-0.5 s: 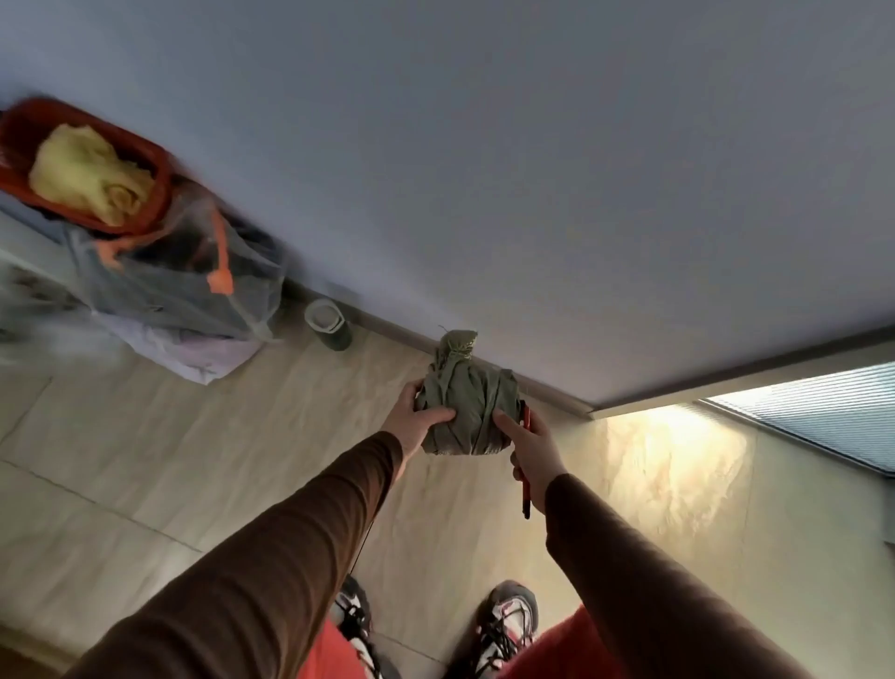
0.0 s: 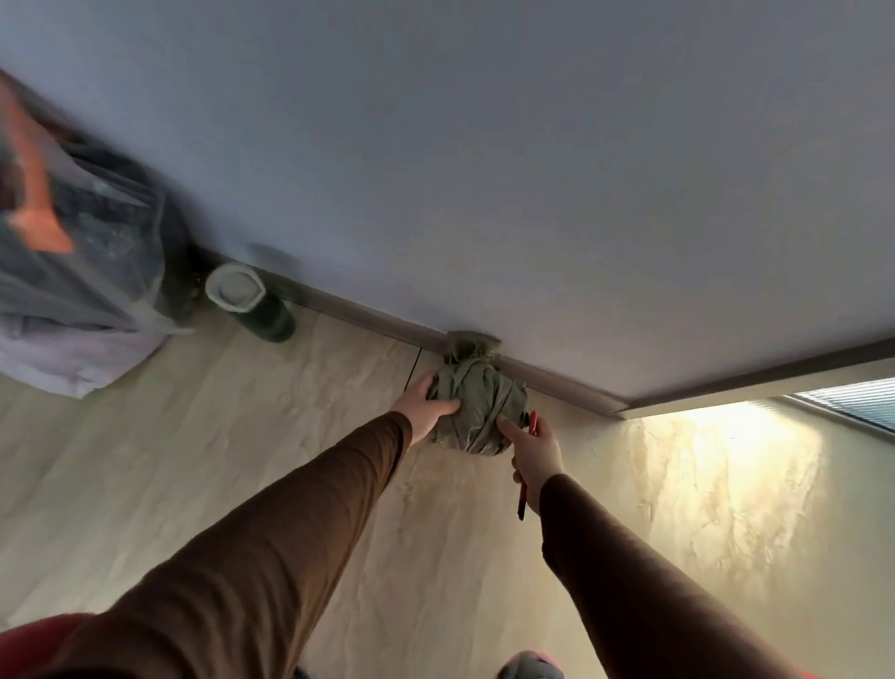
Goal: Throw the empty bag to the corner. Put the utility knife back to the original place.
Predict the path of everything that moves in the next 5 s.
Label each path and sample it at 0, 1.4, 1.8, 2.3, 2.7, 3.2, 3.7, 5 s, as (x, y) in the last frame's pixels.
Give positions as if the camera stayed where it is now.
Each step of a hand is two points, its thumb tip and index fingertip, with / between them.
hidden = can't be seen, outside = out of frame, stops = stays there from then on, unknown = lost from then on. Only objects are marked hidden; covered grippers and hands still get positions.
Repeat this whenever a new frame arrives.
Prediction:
gray-green plastic bag: (475, 399) (466, 404) (456, 405) stops
red utility knife: (527, 459) (535, 418) (510, 451) hidden hidden hidden hidden hidden
left hand: (461, 405)/(449, 379) (439, 402)/(418, 387) (399, 414)/(374, 400) unknown
right hand: (501, 416)/(509, 420) (509, 404)/(530, 404) (487, 408)/(484, 403) unknown

